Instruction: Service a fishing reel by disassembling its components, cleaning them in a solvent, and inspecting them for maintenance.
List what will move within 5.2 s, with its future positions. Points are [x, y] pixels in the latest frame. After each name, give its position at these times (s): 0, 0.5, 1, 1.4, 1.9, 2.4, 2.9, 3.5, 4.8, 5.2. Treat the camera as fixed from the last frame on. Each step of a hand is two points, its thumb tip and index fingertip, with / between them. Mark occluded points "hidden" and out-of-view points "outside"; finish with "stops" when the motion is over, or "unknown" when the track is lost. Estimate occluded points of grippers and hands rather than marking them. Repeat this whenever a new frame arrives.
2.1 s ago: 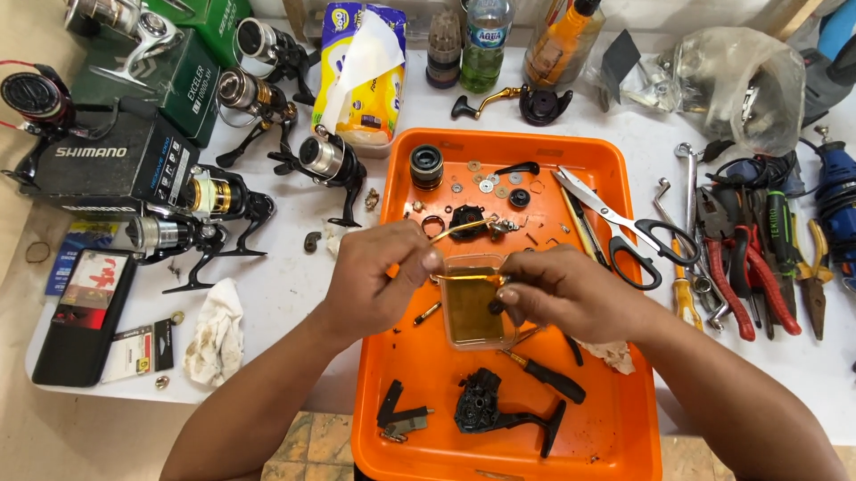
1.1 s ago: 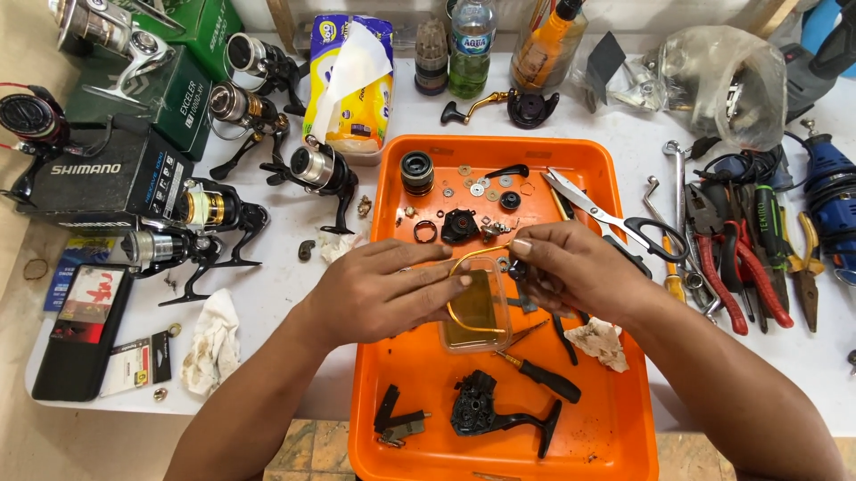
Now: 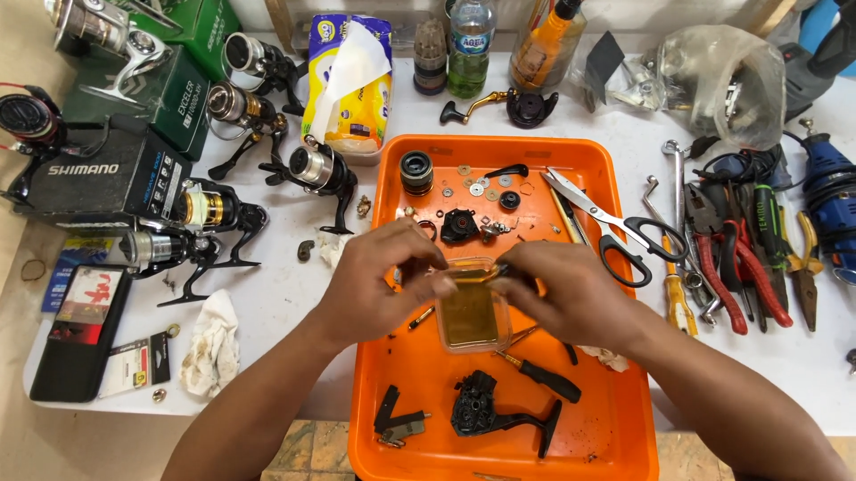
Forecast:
gold bail wire with black arm: [464, 278] [447, 246] [433, 289] [462, 274] [458, 274] [458, 278] [457, 279] [463, 282] [468, 291] [470, 281]
left hand: [456, 278]/[442, 268] [434, 244]/[416, 297] [409, 235]/[417, 239] [448, 278]/[451, 260] [442, 273]/[440, 292] [445, 269]/[444, 283] [428, 271]/[446, 295] [445, 274]/[442, 292] [459, 308]/[439, 310] [452, 292]/[427, 314]
right hand: [500, 283]/[500, 278] [498, 260]/[499, 256] [487, 300]/[484, 297] [516, 275]/[508, 281] [494, 287]/[496, 269] [503, 302]/[501, 292] [493, 301]/[499, 289] [490, 291]/[488, 275] [491, 274]/[484, 278] [491, 279]/[482, 284]

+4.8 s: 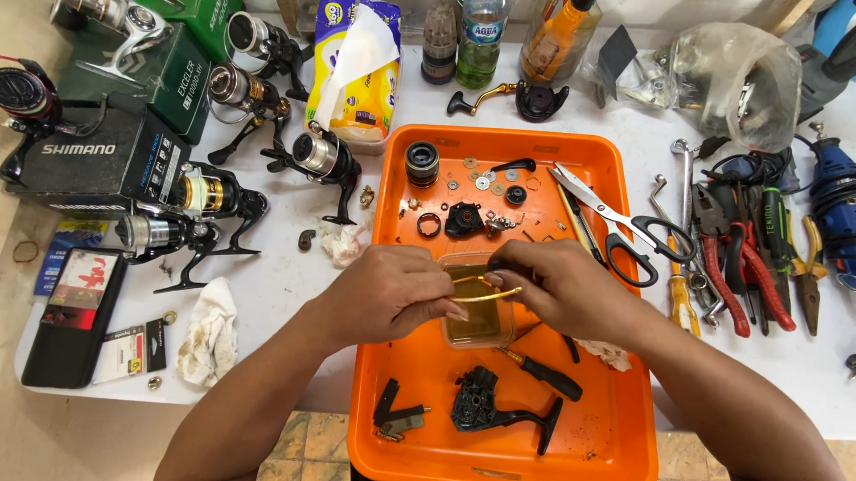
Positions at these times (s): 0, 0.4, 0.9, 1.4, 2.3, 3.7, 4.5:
gold bail wire with black arm: [473, 289] [477, 277] [450, 288] [473, 292] [472, 285] [466, 289] [458, 308]
left hand: [465, 306]/[444, 307] [459, 289]/[432, 310] [446, 247]/[421, 289] [465, 295]/[457, 294] [459, 281]/[460, 267] [452, 267]/[459, 250] [433, 258]/[456, 242]
right hand: [496, 272]/[489, 275] [497, 277]/[487, 281] [482, 291]/[496, 287] [494, 312]/[497, 295] [499, 309]/[498, 294] [495, 290]/[496, 274] [505, 276]/[501, 253]

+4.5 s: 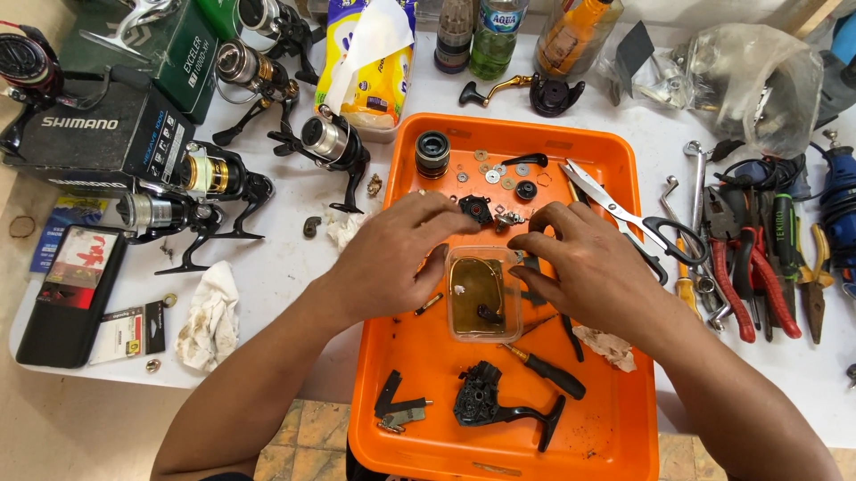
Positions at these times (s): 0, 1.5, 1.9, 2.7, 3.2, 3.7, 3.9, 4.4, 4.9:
small round black reel cap: [526, 191] [526, 191] [526, 191] [526, 191] [526, 191] [529, 192] [528, 191] [487, 280] [474, 287]
left hand: [449, 247]/[473, 231] [472, 290]/[472, 278] [490, 280]/[497, 275] [495, 308]/[488, 291] [482, 302]/[495, 290] [480, 291]/[481, 275] [477, 281]/[475, 265] [461, 260]/[461, 246] [460, 262]/[460, 247]
right hand: [519, 269]/[515, 245] [502, 289]/[502, 268] [522, 289]/[522, 263] [512, 296]/[514, 270] [546, 258]/[553, 231] [538, 206]/[530, 178] [535, 207]/[533, 180] [499, 301]/[488, 269] [484, 301]/[479, 276]

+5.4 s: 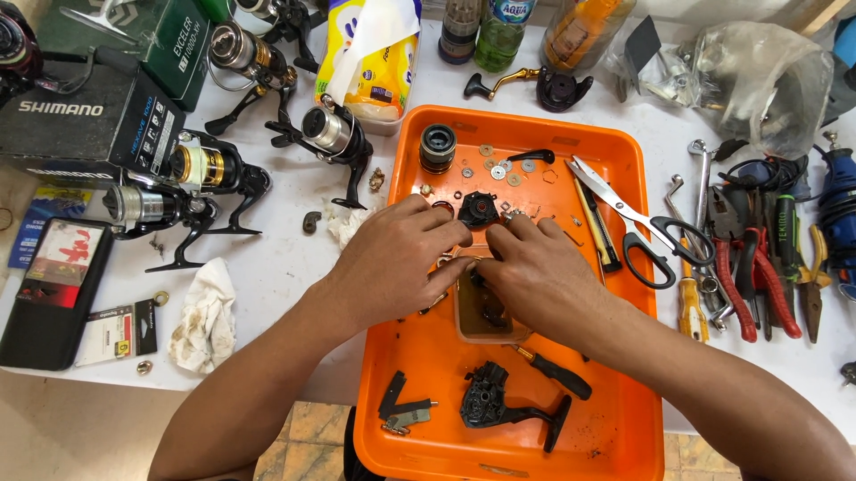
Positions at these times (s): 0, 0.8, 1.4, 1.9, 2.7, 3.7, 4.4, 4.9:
small round black reel cap: [476, 278] [476, 283] [503, 281] [499, 277] [504, 277] [481, 280] stops
left hand: [469, 259]/[468, 244] [470, 262]/[470, 245] [497, 306]/[507, 256] [499, 291]/[508, 261] [502, 289]/[503, 270] [481, 302]/[474, 275] [485, 290]/[486, 271] [486, 295]/[483, 270]
right hand: [483, 279]/[491, 270] [494, 281]/[494, 277] [517, 281]/[511, 279] [523, 271]/[519, 271] [522, 269]/[513, 272] [561, 239]/[544, 205] outside outside

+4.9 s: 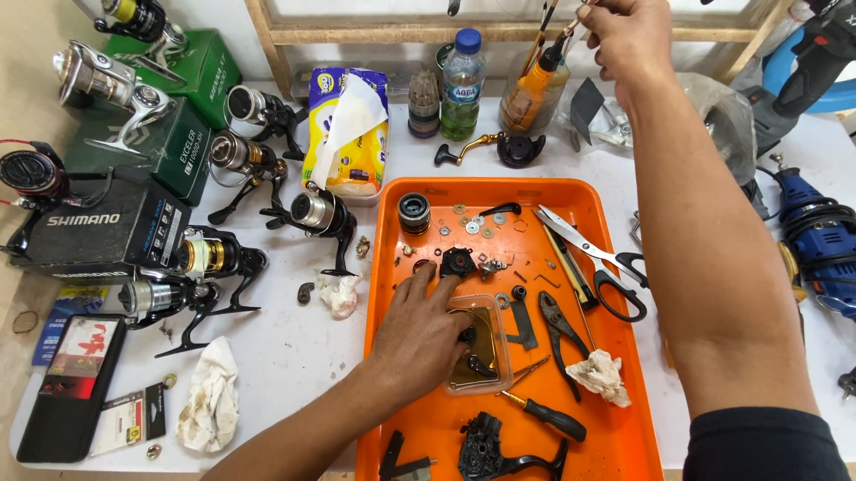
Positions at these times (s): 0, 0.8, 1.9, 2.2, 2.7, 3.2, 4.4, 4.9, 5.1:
pink and white toothbrush: [571, 29] [604, 297] [497, 333] [486, 323] [497, 328] [491, 325] [509, 329] [498, 320] [510, 335]
left hand: [469, 349]/[464, 325] [471, 343]/[458, 322] [477, 350]/[470, 324] [470, 347]/[455, 329] [471, 342]/[454, 327] [484, 344]/[467, 326] stops
right hand: [587, 11]/[581, 21] [537, 300]/[523, 269] [554, 362]/[521, 346] [531, 353]/[514, 322] [542, 364]/[519, 336] [545, 367]/[509, 336] [579, 385]/[515, 325] [555, 372]/[504, 318] [580, 387]/[521, 332]

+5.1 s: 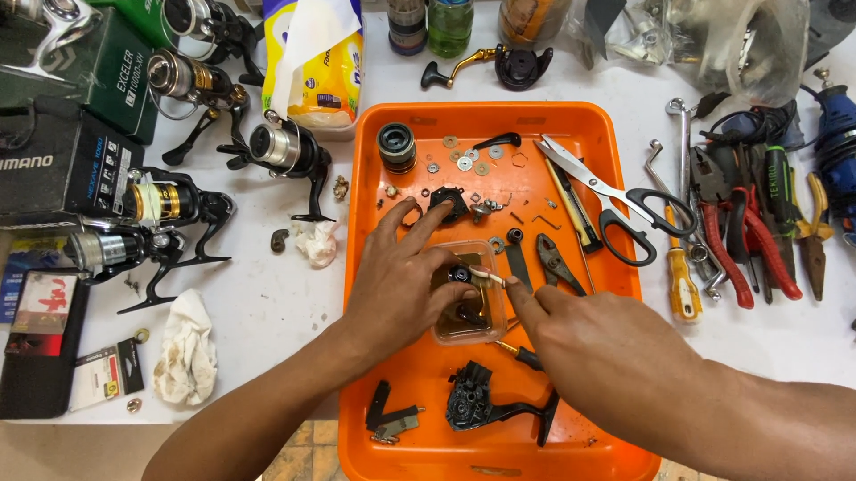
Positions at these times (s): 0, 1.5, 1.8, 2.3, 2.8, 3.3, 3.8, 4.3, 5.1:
small round black reel cap: [459, 275] [457, 279] [451, 274] [448, 279] [449, 283] [451, 269] [440, 270] stops
pink and white toothbrush: [499, 281] [525, 286] [537, 292] [511, 283] [508, 274] [531, 267] [506, 265] [511, 262] [521, 264]
left hand: [471, 289]/[464, 259] [455, 298]/[464, 260] [446, 292]/[462, 259] [431, 285]/[457, 270] [439, 295]/[461, 274] [437, 279]/[453, 250] [441, 272]/[443, 243] [436, 275]/[446, 235] [428, 272]/[441, 237]
right hand: [574, 335]/[512, 277] [569, 328]/[575, 308] [586, 318]/[588, 299] [582, 272]/[544, 269] [571, 257]/[530, 253] [591, 297]/[565, 261] [556, 286]/[526, 258] [556, 281]/[533, 258] [565, 285]/[541, 257]

